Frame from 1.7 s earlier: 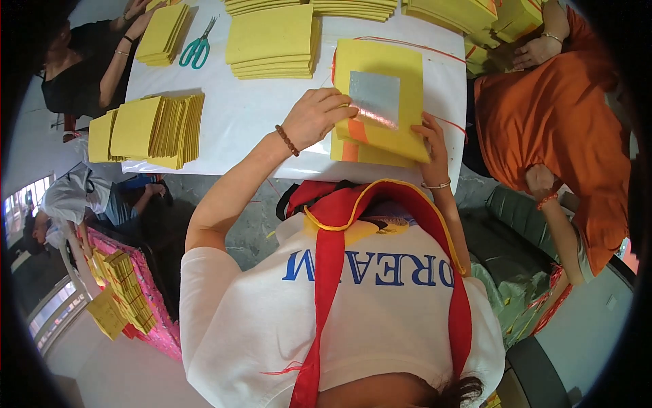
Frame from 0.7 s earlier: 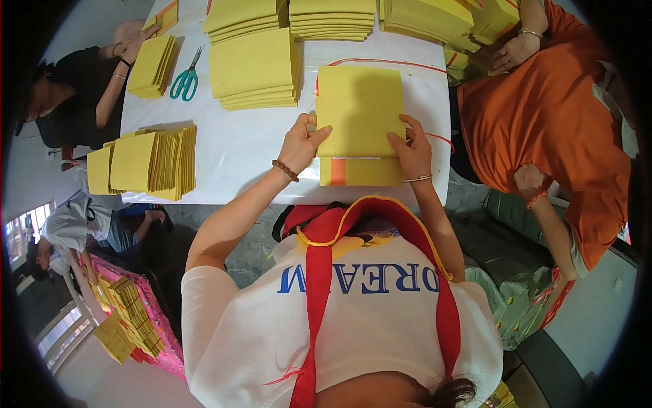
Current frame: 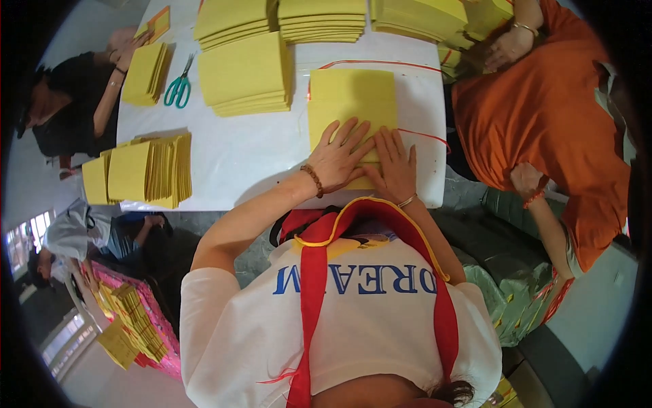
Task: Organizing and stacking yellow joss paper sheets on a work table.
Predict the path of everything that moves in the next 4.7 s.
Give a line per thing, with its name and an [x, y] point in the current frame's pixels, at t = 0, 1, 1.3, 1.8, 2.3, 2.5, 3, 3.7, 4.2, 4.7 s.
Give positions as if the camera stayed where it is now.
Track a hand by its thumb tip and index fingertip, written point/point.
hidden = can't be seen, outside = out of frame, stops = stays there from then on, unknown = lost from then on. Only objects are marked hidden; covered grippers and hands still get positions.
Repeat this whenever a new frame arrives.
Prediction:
yellow joss paper sheet with silver foil: [354, 131] [241, 76] [253, 69] [250, 73] [247, 71] [246, 65] [242, 68] stops
left hand: [365, 170]/[371, 138] [240, 90]/[247, 73] [246, 90]/[257, 74] [260, 97]/[256, 76] [253, 78]/[249, 72] [271, 78]/[269, 68] [347, 182]/[351, 166] [351, 153]/[349, 155] [347, 150]/[345, 152] [310, 168]/[325, 133]
right hand: [370, 160]/[383, 132] [424, 169]/[431, 154] [426, 216]/[426, 211] [377, 210]/[377, 203] [413, 180]/[401, 174] [417, 146]/[411, 134] [446, 184]/[446, 176] [396, 182]/[399, 172] [396, 173]/[410, 158] [368, 152]/[374, 144]

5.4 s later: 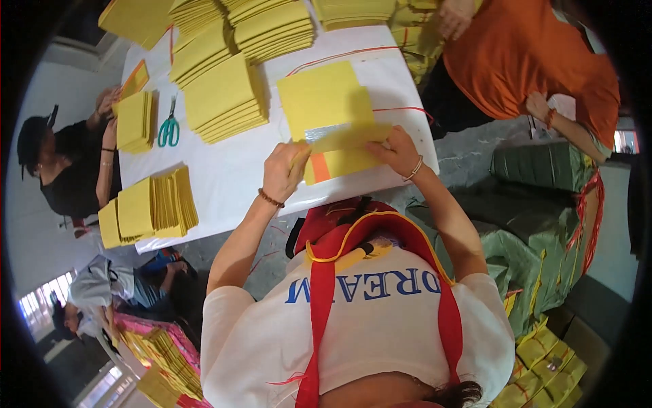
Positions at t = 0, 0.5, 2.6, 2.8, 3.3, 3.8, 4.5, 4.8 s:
yellow joss paper sheet with silver foil: [334, 117] [329, 120] [223, 95] [225, 96] [218, 98] [219, 94] [209, 93] [209, 93]
left hand: [307, 155]/[306, 146] [308, 133]/[308, 135] [238, 121]/[237, 96] [243, 128]/[235, 99] [245, 122]/[238, 97] [242, 115]/[235, 92] [305, 137]/[291, 126] [313, 141]/[297, 125]
right hand: [369, 147]/[363, 136] [362, 130]/[364, 112] [404, 137]/[398, 130] [388, 130]/[392, 119] [231, 111]/[251, 82] [152, 151]/[146, 126] [362, 120]/[365, 102] [365, 123]/[371, 102]

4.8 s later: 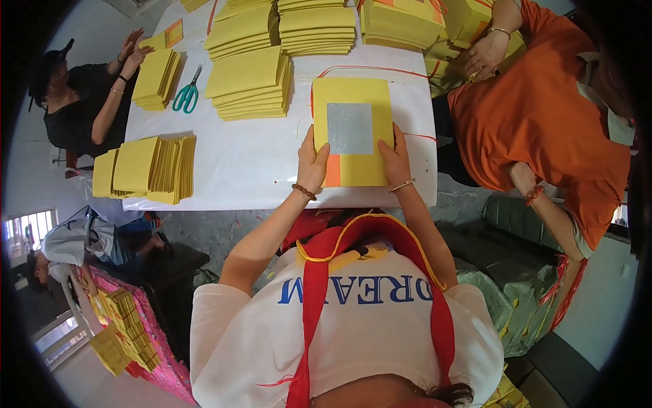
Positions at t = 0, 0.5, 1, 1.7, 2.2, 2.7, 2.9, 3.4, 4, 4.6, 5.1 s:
yellow joss paper sheet with silver foil: [352, 131] [352, 129] [353, 127] [354, 124] [354, 125] [355, 127] [360, 119] [348, 148] [353, 129] stops
left hand: [326, 145]/[314, 126] [336, 189]/[349, 168] [336, 170]/[336, 165] [334, 146]/[334, 151] [330, 144]/[331, 150] [317, 151]/[324, 129] [327, 141]/[341, 122] [311, 171]/[329, 160] [326, 145]/[326, 138] [318, 138]/[317, 146] [321, 133]/[315, 135]
right hand: [378, 141]/[388, 123] [374, 155]/[372, 147] [395, 143]/[381, 145] [398, 148]/[386, 141] [388, 161]/[386, 135] [386, 146]/[385, 131] [392, 141]/[392, 127] [379, 183]/[375, 172] [381, 148]/[394, 124] [377, 143]/[382, 124] [378, 140]/[386, 122]

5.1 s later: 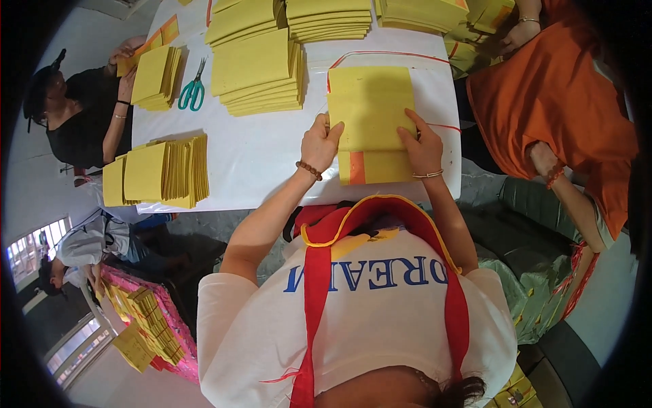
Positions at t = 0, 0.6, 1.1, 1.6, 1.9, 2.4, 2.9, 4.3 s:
yellow joss paper sheet with silver foil: [372, 121] [372, 120] [371, 120] [356, 74] [258, 68] [258, 61] [261, 69] [254, 61]
left hand: [340, 125]/[334, 126] [381, 140]/[381, 114] [378, 152]/[381, 119] [317, 90]/[337, 67] [255, 83]/[266, 64] [253, 77]/[260, 57] [275, 100]/[265, 69] [355, 187]/[364, 165]
right hand: [400, 131]/[407, 112] [398, 131]/[405, 112] [389, 137]/[397, 114] [437, 131]/[430, 117] [430, 140]/[423, 130] [426, 148]/[423, 138] [423, 148]/[425, 134] [410, 153]/[408, 147]

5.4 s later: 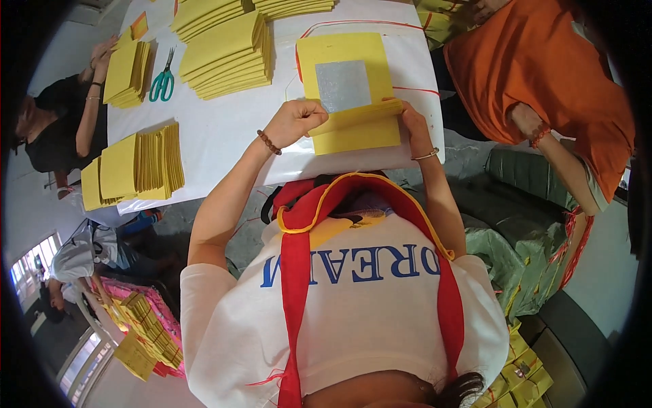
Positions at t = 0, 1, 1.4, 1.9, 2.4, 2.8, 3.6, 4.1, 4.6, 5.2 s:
yellow joss paper sheet with silver foil: [348, 90] [356, 119] [354, 99] [352, 100] [350, 100] [352, 98] [217, 35] [232, 48] [240, 46] [238, 48]
left hand: [324, 117]/[323, 123] [314, 144]/[330, 135] [320, 111]/[313, 117] [318, 110]/[307, 99] [357, 124]/[360, 95] [364, 131]/[366, 102] [214, 49]/[221, 26] [231, 66]/[243, 43] [220, 51]/[207, 61] [213, 50]/[226, 55]
right hand: [404, 109]/[386, 101] [391, 150]/[382, 128] [386, 107]/[391, 87] [381, 104]/[388, 95] [379, 105]/[385, 94] [365, 116]/[372, 90] [355, 59]/[340, 53] [268, 25]/[263, 37] [257, 43]/[276, 39] [264, 49]/[279, 41]

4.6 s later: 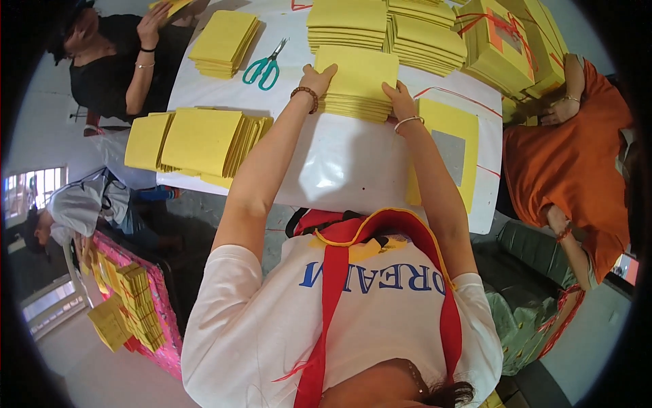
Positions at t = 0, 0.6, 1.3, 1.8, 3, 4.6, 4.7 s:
stack of folded yellow joss paper: [356, 84] [354, 84] [352, 110] [381, 96] [381, 115] [362, 90] [361, 90]
left hand: [337, 67]/[312, 68] [338, 65]/[341, 74] [336, 136]/[301, 91] [326, 92]/[302, 53] [353, 100]/[339, 78] [335, 96]/[360, 80] [336, 100]/[359, 84]
right hand: [382, 80]/[389, 80] [383, 86]/[390, 82] [376, 139]/[382, 88] [416, 110]/[390, 101] [412, 120]/[378, 110] [381, 83]/[373, 87] [381, 81]/[372, 87]

